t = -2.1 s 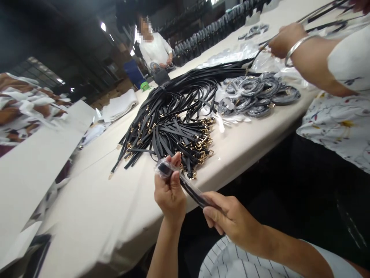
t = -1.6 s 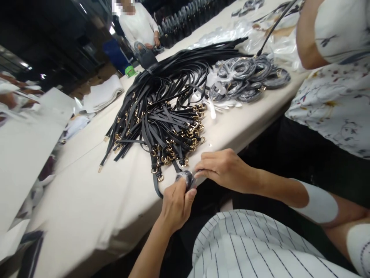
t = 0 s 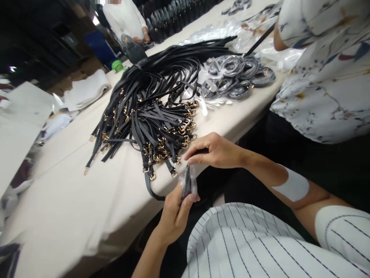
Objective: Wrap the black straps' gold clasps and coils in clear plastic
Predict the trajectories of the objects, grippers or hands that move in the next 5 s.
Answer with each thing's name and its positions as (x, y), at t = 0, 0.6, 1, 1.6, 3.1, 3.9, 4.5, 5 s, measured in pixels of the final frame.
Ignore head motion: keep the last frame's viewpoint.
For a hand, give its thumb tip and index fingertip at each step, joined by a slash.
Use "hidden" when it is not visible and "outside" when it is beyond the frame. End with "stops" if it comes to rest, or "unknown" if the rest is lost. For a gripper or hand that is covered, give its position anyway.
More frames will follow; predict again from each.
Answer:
black strap coil in clear plastic: (188, 183) (157, 166) (159, 160) (193, 189) (174, 163) (209, 191) (211, 185) (211, 180)
left hand: (191, 195)/(198, 194) (124, 179)/(154, 154) (161, 164)/(164, 153) (192, 199)/(203, 190) (180, 171)/(180, 166) (196, 190)/(200, 181) unknown
right hand: (188, 163)/(184, 160) (182, 181)/(172, 172) (187, 195)/(188, 194) (188, 172)/(195, 174) (194, 179)/(186, 170) (200, 171)/(189, 177) (212, 159)/(206, 167) (212, 159)/(221, 168)

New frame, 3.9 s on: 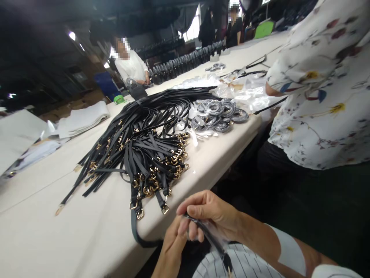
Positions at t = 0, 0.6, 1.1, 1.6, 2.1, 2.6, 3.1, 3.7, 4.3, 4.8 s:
black strap coil in clear plastic: (199, 229) (202, 223) (202, 216) (196, 215) (179, 202) (179, 202) (182, 211) (175, 224) (184, 214) (195, 215)
right hand: (189, 207)/(179, 214) (202, 192)/(197, 200) (203, 191)/(212, 201) (198, 184)/(194, 181) (192, 189)/(186, 187) (185, 199)/(178, 184) (180, 203)/(170, 192) (179, 214)/(165, 202) (181, 213)/(181, 199) (186, 198)/(191, 204)

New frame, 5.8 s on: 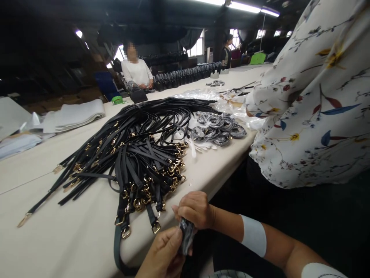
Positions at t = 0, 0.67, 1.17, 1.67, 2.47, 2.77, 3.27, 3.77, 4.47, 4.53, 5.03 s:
black strap coil in clear plastic: (186, 234) (164, 213) (154, 222) (143, 231) (165, 214) (158, 218) (182, 226) (190, 229) (196, 224) (195, 223) (182, 219)
white serrated plastic tie: hidden (180, 159) (191, 149) (185, 167) (181, 253) (179, 239) (190, 249) (195, 252) (199, 245) (199, 242) (189, 231)
left hand: (181, 229)/(190, 251) (166, 224)/(169, 234) unknown
right hand: (173, 212)/(181, 218) (198, 260)/(172, 225) (193, 152)/(199, 160) (189, 175)/(193, 176) (192, 237)/(192, 233) (194, 242)/(187, 230) (192, 240)/(195, 243) (197, 241)/(209, 242) (202, 221)/(208, 229) (201, 221)/(207, 230) (196, 234)/(201, 229)

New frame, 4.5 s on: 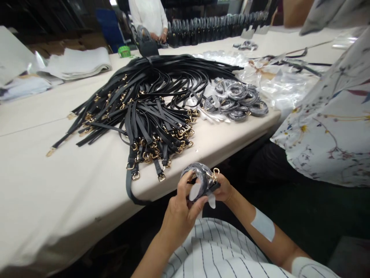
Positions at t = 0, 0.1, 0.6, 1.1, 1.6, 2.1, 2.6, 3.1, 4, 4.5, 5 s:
black strap coil in clear plastic: (199, 181) (198, 180) (187, 174) (176, 168) (169, 161) (166, 159) (156, 149) stops
white serrated plastic tie: (202, 195) (203, 192) (195, 182) (195, 180) (174, 164) (174, 160) (158, 150) (158, 151) (157, 152) (157, 152) (161, 154)
right hand: (205, 179)/(209, 187) (204, 180)/(207, 187) (199, 187)/(203, 186) (197, 180)/(189, 178) (177, 166)/(174, 164) (173, 164)/(176, 163) (160, 152)/(159, 154) (158, 153)/(161, 152) (156, 151)/(160, 154) (158, 151)/(160, 152) (160, 152)/(163, 158)

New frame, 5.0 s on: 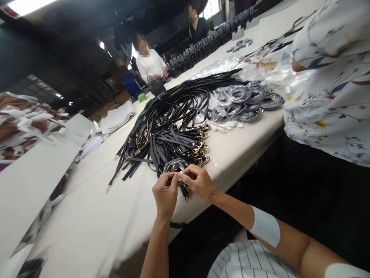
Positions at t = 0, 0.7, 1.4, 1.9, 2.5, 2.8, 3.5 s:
black strap coil in clear plastic: (176, 173) (177, 171) (231, 132) (236, 95) hidden hidden hidden
white serrated plastic tie: (179, 177) (179, 176) (226, 138) hidden hidden hidden hidden
right hand: (179, 175)/(184, 180) (184, 172)/(189, 180) (231, 133)/(230, 138) (233, 93)/(234, 91) (172, 139)/(170, 139) (149, 135)/(150, 135) (132, 137)/(134, 136)

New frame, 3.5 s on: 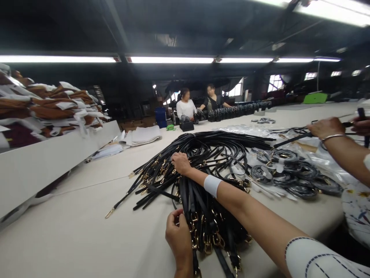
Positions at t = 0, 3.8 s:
loose black strap with gold clasp: (175, 162) outside
left hand: (182, 213)/(182, 210) outside
right hand: (171, 161)/(172, 161) outside

